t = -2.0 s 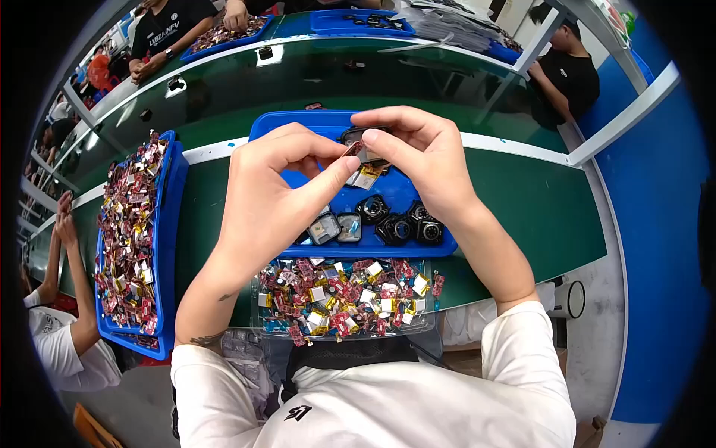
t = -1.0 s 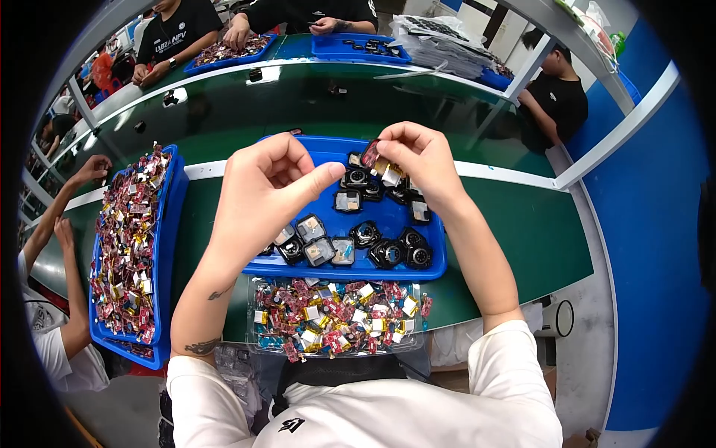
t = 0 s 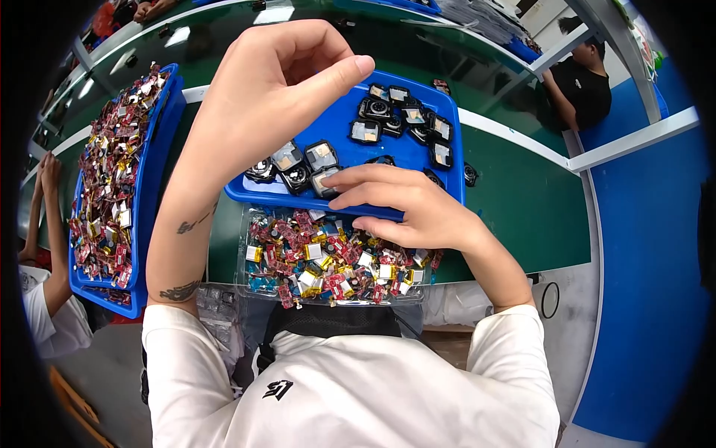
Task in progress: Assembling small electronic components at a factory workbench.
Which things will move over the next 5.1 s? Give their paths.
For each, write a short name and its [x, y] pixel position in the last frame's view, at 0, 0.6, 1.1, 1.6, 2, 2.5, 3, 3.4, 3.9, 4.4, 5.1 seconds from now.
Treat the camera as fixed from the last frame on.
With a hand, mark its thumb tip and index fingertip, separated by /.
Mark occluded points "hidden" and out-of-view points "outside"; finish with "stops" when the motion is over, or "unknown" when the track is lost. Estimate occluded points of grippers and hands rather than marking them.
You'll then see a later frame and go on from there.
red circuit board with battery: hidden [356, 246] [366, 219] [373, 169] [356, 95] [384, 107] [383, 98] [360, 93] [335, 109] [322, 104] [315, 86]
black watch case: [326, 183] [326, 183] [326, 183] [326, 183] [326, 183] [326, 183] [326, 183] [326, 183] [326, 183] [326, 183] [331, 169]
left hand: [361, 68]/[337, 77] [366, 84]/[338, 92] [375, 101]/[350, 103] [376, 116]/[362, 111] [355, 103]/[356, 64] [356, 106]/[379, 87] [356, 105]/[357, 97] [370, 93]/[365, 94] [372, 121]/[366, 115] [377, 110]/[369, 107] [365, 85]/[355, 91]
right hand: [369, 213]/[341, 201] [363, 252]/[364, 240] [378, 223]/[362, 218] [379, 173]/[365, 161] [376, 110]/[377, 87] [392, 84]/[385, 101] [401, 105]/[404, 83] [396, 116]/[395, 93] [413, 96]/[401, 97] [370, 109]/[382, 101] [343, 171]/[338, 156]

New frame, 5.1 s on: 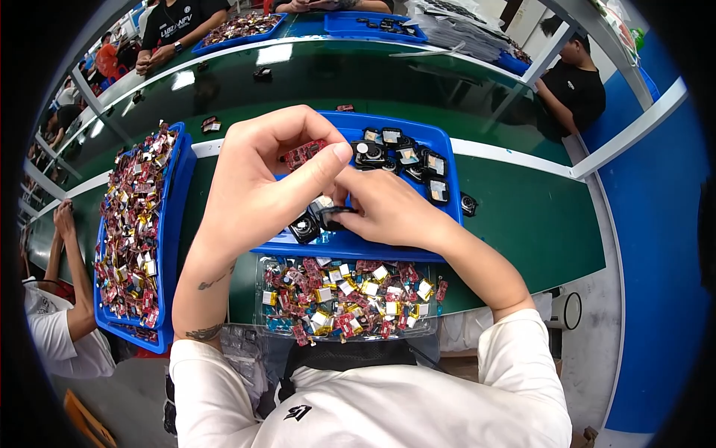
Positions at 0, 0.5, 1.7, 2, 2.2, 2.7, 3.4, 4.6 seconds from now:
red circuit board with battery: [302, 155] [308, 159] [345, 152] [361, 141] [362, 141] [366, 158] [416, 107] [394, 117]
black watch case: [333, 217] [356, 156] [368, 143] [379, 141] [379, 142] [377, 139] [423, 105] [401, 121]
left hand: [344, 149]/[338, 153] [338, 148]/[333, 157] [358, 151]/[351, 157] [352, 150]/[344, 153] [357, 152]/[351, 158] [356, 141]/[340, 152] [306, 102]/[304, 115] [352, 175]/[335, 170]
right hand: [346, 217]/[339, 204] [363, 154]/[362, 139] [374, 143]/[376, 132] [383, 130]/[378, 117] [377, 137]/[371, 118] [376, 141]/[385, 131] [416, 97]/[414, 95] [379, 225]/[369, 187]

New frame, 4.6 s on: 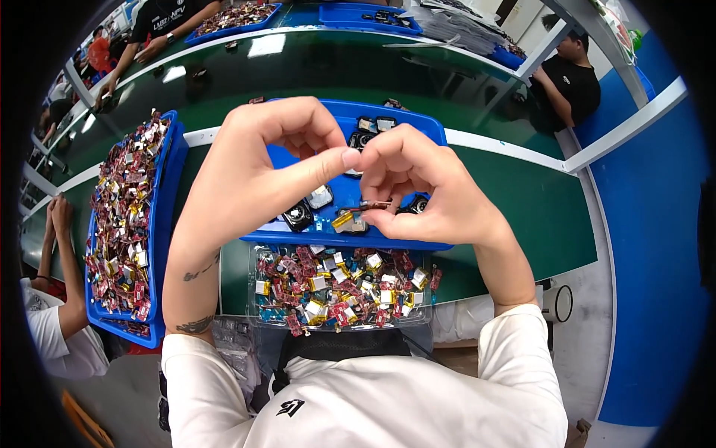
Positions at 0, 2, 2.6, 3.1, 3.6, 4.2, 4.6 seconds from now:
red circuit board with battery: [369, 207] [350, 136] [325, 151] [308, 140] [307, 141] [312, 138] [323, 155]
black watch case: [354, 224] [354, 224] [354, 224] [354, 224] [360, 222] [378, 142] [368, 130]
left hand: [348, 160]/[330, 155] [344, 145]/[336, 126] [356, 159]/[350, 158] [347, 146]/[341, 148] [344, 149]/[339, 149] [346, 143]/[340, 143] [347, 161]/[344, 157]
right hand: [374, 212]/[365, 173] [389, 128]/[382, 119] [381, 145]/[378, 157] [374, 192]/[369, 172] [371, 220]/[363, 211] [372, 138]/[361, 124] [379, 142]/[358, 111]

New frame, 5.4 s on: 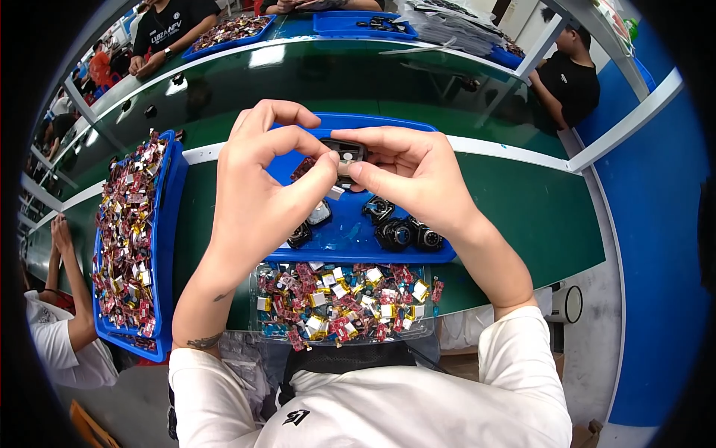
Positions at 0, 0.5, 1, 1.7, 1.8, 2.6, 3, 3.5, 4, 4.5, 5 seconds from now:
red circuit board with battery: [304, 169] [303, 171] [354, 175] [363, 154] [361, 150] [383, 105] [376, 108] [358, 115] [358, 115] hidden hidden
black watch case: [345, 159] [344, 166] [358, 154] [377, 154] [374, 152] [393, 106] [388, 107] [376, 107] [349, 109] hidden hidden
red circuit board with battery: hidden hidden hidden hidden hidden hidden hidden [314, 279] [355, 185] [388, 149] [382, 160]
left hand: [326, 161]/[318, 156] [325, 163]/[318, 162] [336, 166]/[333, 156] [352, 174]/[345, 175] [347, 170]/[342, 171] [288, 97]/[275, 138] [288, 94]/[276, 130] [332, 131]/[315, 156] [338, 169]/[328, 171] [360, 169]/[355, 171] [360, 157]/[350, 160]
right hand: [353, 165]/[336, 136] [351, 172]/[335, 145] [359, 155]/[344, 139] [367, 151]/[364, 140] [365, 153]/[362, 140] [384, 103]/[385, 104] [334, 151]/[334, 143] [328, 286]/[305, 269] [362, 203]/[337, 162] [384, 171]/[382, 136] [392, 152]/[395, 142]

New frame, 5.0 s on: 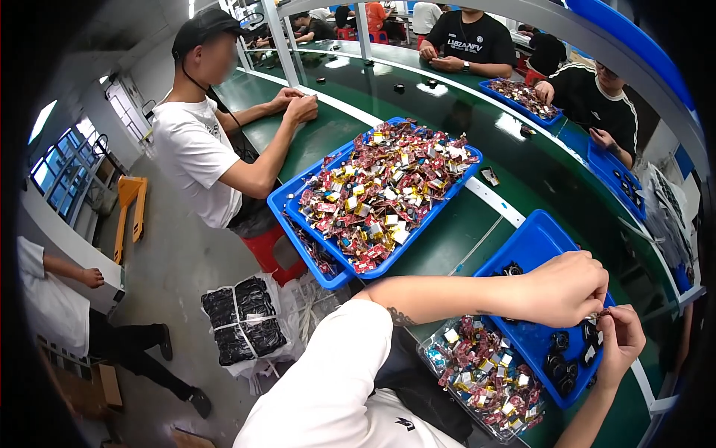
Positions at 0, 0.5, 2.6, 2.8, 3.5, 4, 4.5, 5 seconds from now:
red circuit board with battery: [599, 319] [603, 336] hidden hidden [551, 264] [580, 269] [577, 292] [577, 297]
black watch case: [562, 309] [562, 309] [562, 309] [562, 309] [562, 309] [559, 310] [590, 304] [589, 309]
left hand: [596, 310]/[589, 306] [595, 332]/[587, 321] unknown
right hand: [603, 318]/[608, 313] [596, 339]/[608, 317] [586, 314]/[580, 308] [590, 317]/[582, 313] [508, 376]/[518, 373] [556, 317]/[565, 296] [582, 305]/[583, 289] [581, 310]/[582, 288]

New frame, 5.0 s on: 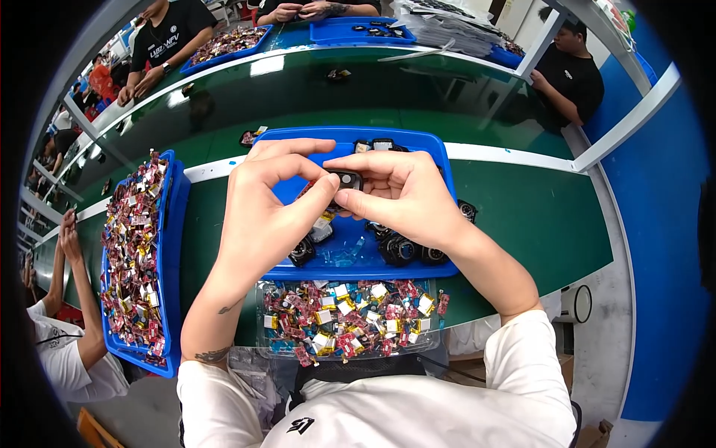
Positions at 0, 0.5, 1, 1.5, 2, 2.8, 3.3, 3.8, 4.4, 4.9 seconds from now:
red circuit board with battery: [310, 193] [341, 171] [353, 169] [346, 136] [379, 112] hidden hidden [312, 124] stops
black watch case: [346, 186] [360, 172] [370, 167] [357, 136] [385, 112] hidden hidden [316, 127] stops
red circuit board with battery: hidden hidden hidden hidden hidden hidden [270, 290] [334, 181] [342, 174] [316, 180]
left hand: [329, 183]/[325, 181] [337, 188]/[331, 176] [343, 182]/[339, 189] [290, 132]/[278, 147] [280, 111]/[277, 150] [326, 169]/[311, 181] [319, 161]/[307, 173] [304, 174]/[300, 178] [319, 176]/[307, 169] [321, 178]/[324, 163]
right hand: [341, 194]/[327, 169] [362, 164]/[346, 150] [361, 168]/[356, 150] [355, 126]/[357, 123] [371, 108]/[384, 107] [311, 280]/[303, 274] [278, 287]/[274, 279] [347, 190]/[345, 184] [358, 177]/[357, 177] [355, 164]/[344, 157]

